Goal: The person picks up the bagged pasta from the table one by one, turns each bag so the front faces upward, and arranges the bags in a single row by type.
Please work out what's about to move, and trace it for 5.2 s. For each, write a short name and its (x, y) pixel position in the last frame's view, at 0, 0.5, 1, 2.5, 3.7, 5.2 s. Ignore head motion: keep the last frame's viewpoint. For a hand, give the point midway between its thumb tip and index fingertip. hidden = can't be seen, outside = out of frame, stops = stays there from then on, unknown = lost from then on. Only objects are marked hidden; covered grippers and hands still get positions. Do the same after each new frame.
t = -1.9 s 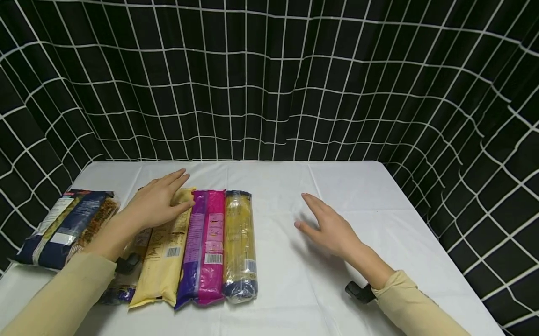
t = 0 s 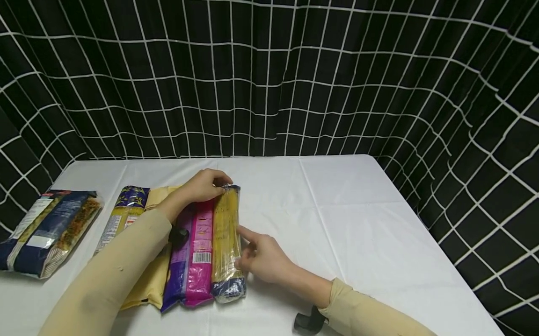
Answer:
clear spaghetti bag with navy ends: (227, 243) (223, 242) (224, 241) (231, 240) (228, 239) (254, 225)
left hand: (245, 184) (251, 185) (247, 184) (249, 183) (241, 183) (256, 201)
right hand: (251, 238) (241, 233) (245, 228) (247, 221) (255, 214) (274, 203)

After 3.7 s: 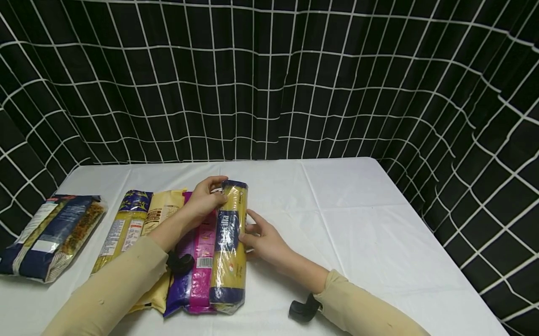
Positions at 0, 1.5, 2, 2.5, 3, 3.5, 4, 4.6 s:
clear spaghetti bag with navy ends: (230, 243) (256, 229) (290, 205) (319, 191) (337, 187) (334, 191) (334, 193) (331, 189)
left hand: (243, 186) (258, 204) (288, 186) (314, 174) (331, 175) (329, 178) (329, 181) (304, 179)
right hand: (257, 217) (276, 206) (306, 186) (333, 175) (347, 173) (345, 177) (344, 179) (328, 181)

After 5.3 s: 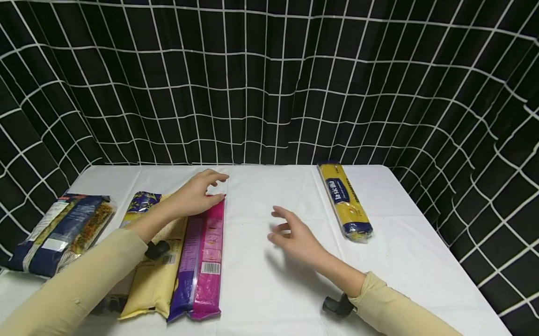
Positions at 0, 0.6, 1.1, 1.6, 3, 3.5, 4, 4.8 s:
pink and purple spaghetti bag: (200, 254) (200, 253) (200, 253) (200, 251) (206, 253) (205, 252) (206, 252) (214, 243)
left hand: (243, 185) (229, 201) (229, 201) (228, 197) (233, 190) (230, 185) (232, 183) (237, 184)
right hand: (283, 215) (232, 245) (228, 242) (235, 232) (224, 232) (238, 219) (237, 220) (247, 210)

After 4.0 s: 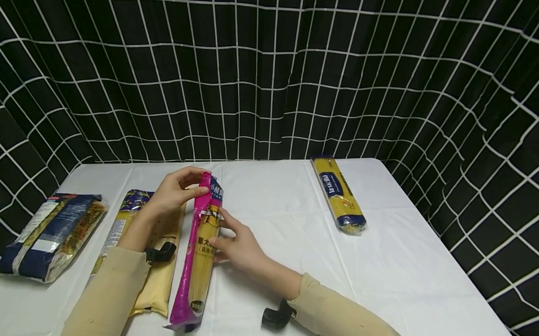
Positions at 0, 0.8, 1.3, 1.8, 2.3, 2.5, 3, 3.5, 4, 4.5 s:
pink and purple spaghetti bag: (200, 248) (208, 240) (207, 234) (213, 229) (229, 217) (238, 211) (269, 198) (300, 192) (308, 194) (307, 196)
left hand: (226, 179) (231, 180) (223, 173) (223, 170) (237, 181) (243, 184) (268, 176) (296, 172) (305, 175) (304, 177)
right hand: (231, 217) (241, 206) (246, 205) (246, 202) (259, 192) (266, 189) (292, 180) (319, 176) (326, 179) (324, 181)

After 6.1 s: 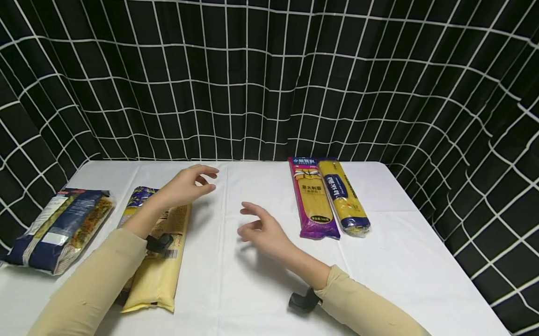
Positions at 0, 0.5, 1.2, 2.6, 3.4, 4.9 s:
cream yellow pasta bag: (163, 250) (163, 250) (162, 247) (177, 238) (181, 240) (197, 219)
left hand: (235, 178) (201, 181) (199, 189) (205, 170) (210, 174) (224, 175)
right hand: (255, 212) (205, 239) (191, 247) (208, 221) (206, 208) (233, 186)

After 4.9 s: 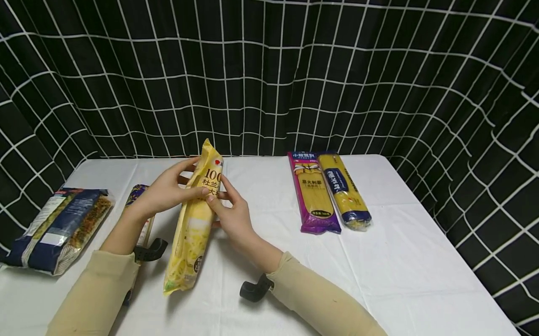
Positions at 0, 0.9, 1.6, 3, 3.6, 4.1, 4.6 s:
cream yellow pasta bag: (196, 217) (189, 209) (198, 204) (277, 186) (279, 189) stops
left hand: (223, 172) (215, 166) (217, 166) (280, 169) (282, 172) stops
right hand: (232, 182) (230, 187) (234, 182) (297, 171) (300, 176) stops

